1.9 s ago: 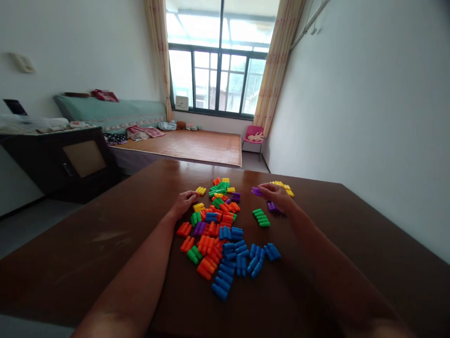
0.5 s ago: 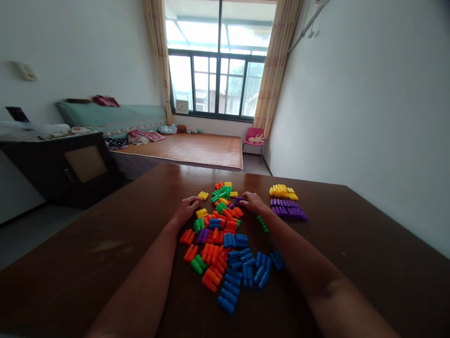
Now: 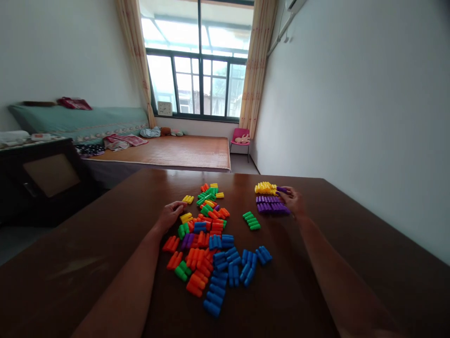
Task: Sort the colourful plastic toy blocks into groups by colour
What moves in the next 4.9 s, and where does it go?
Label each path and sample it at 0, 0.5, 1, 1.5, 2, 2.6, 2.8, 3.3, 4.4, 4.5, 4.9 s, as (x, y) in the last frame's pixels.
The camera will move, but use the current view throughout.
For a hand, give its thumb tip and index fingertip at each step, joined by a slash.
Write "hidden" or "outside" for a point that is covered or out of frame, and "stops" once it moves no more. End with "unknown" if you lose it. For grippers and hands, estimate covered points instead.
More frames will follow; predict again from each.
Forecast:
purple toy block: (283, 191) (289, 201) (286, 201) (283, 203) (283, 203) hidden hidden hidden hidden hidden hidden
purple toy block: hidden hidden hidden (218, 208) (216, 205) (286, 202) (286, 204) hidden (285, 207) (285, 207) hidden
purple toy block: (188, 241) (188, 241) (188, 241) (188, 241) (188, 241) (188, 241) (188, 241) (188, 241) (194, 230) (207, 225) (281, 196)
right hand: (278, 193)/(280, 189) (293, 208)/(287, 199) (294, 206)/(289, 198) (224, 208)/(221, 209) (219, 204)/(222, 202) (287, 201)/(289, 199) (284, 202)/(287, 201) (278, 193)/(276, 191) (198, 238)/(193, 227) (210, 229)/(206, 219) (280, 198)/(284, 198)

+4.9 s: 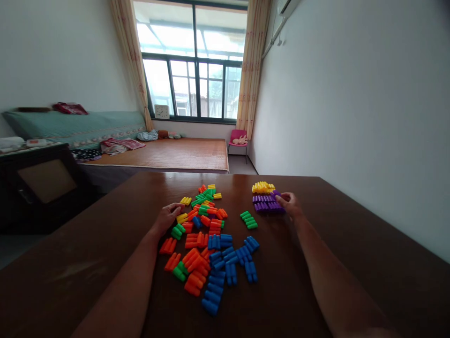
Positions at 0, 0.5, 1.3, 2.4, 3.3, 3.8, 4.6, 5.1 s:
purple toy block: (277, 195) (290, 206) (289, 210) stops
orange toy block: hidden hidden hidden (245, 206) (267, 221) stops
orange toy block: hidden hidden hidden hidden hidden hidden (204, 215) (266, 211)
blue toy block: (251, 244) (251, 244) (247, 247) (241, 247) (241, 247) hidden hidden hidden
left hand: (184, 208)/(185, 207) (184, 208)/(184, 207) (184, 208)/(186, 208) (184, 208)/(186, 208) (169, 229)/(172, 225) (173, 219)/(174, 219) (175, 218)/(179, 217) (175, 219)/(178, 217)
right hand: (276, 197)/(281, 197) (292, 205)/(298, 210) (250, 262)/(237, 244) (246, 212)/(248, 210) (263, 224)/(269, 217) (231, 269)/(231, 241) (202, 218)/(203, 211) (267, 208)/(269, 207)

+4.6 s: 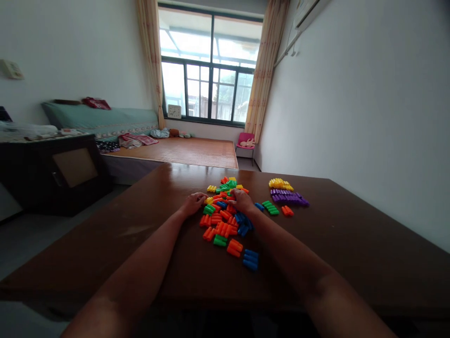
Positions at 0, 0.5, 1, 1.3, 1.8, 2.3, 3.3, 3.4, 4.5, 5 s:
orange toy block: (231, 198) (286, 198) (295, 208) (293, 208) (292, 209) (286, 205) stops
green toy block: hidden hidden hidden hidden hidden hidden hidden hidden (242, 191) (329, 207)
right hand: (229, 201)/(230, 195) (288, 195)/(288, 196) (300, 205)/(300, 208) (292, 209)/(292, 204) (292, 214)/(290, 205) (283, 209)/(280, 200) (251, 206)/(251, 202) (247, 205)/(247, 202) (240, 195)/(237, 190) (328, 211)/(332, 208)

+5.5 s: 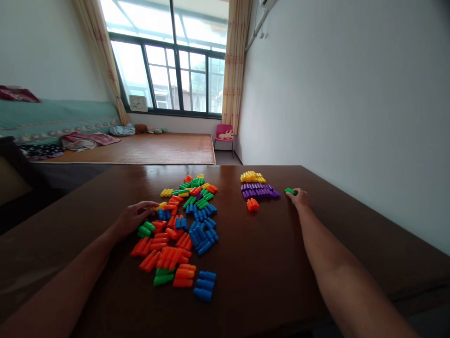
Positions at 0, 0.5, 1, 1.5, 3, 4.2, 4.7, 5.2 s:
green toy block: hidden hidden hidden (194, 188) (295, 198) hidden (294, 196) (294, 196)
right hand: (288, 192)/(294, 191) (299, 185)/(304, 184) (205, 208)/(201, 204) (193, 190)/(191, 187) (297, 198)/(298, 196) (290, 189)/(299, 186) (196, 189)/(195, 183) (186, 183)/(187, 179)

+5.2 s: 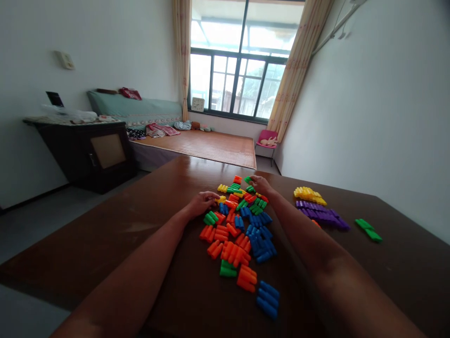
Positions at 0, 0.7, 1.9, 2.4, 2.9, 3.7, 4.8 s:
green toy block: (248, 179) (393, 233) (377, 233) stops
green toy block: (211, 218) (211, 218) (211, 218) (211, 217) (227, 202) (294, 190) hidden
right hand: (245, 182)/(245, 178) (399, 235)/(403, 233) (370, 229)/(371, 227) (383, 230)/(384, 224) (319, 205)/(314, 197) (298, 199)/(296, 186) (378, 219)/(379, 212)

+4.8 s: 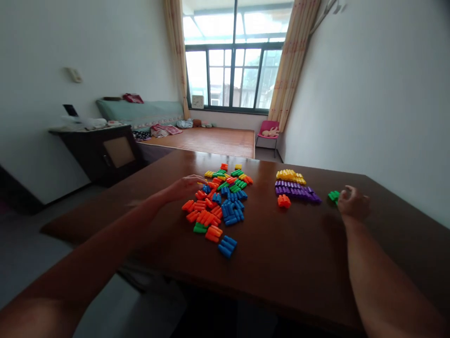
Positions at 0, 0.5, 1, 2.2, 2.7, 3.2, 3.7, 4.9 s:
green toy block: hidden hidden hidden (229, 175) (256, 189) (349, 187) (351, 196) (344, 195)
green toy block: hidden hidden hidden hidden hidden (234, 179) (231, 178) (248, 185)
blue toy block: (227, 246) (227, 246) (237, 219) (226, 218) stops
green toy block: (200, 228) (206, 212) (203, 202) hidden hidden hidden hidden hidden
left hand: (203, 190)/(207, 188) (212, 214)/(216, 198) (240, 250)/(250, 240) (229, 177)/(229, 172) (245, 187)/(245, 181) (235, 179)/(234, 175) (232, 179)/(231, 176) (245, 188)/(244, 181)
right hand: (345, 192)/(348, 186) (330, 189)/(328, 180) (333, 189)/(329, 181) (315, 181)/(310, 173) (257, 192)/(254, 187) (341, 188)/(348, 185) (348, 198)/(355, 199) (255, 187)/(253, 182)

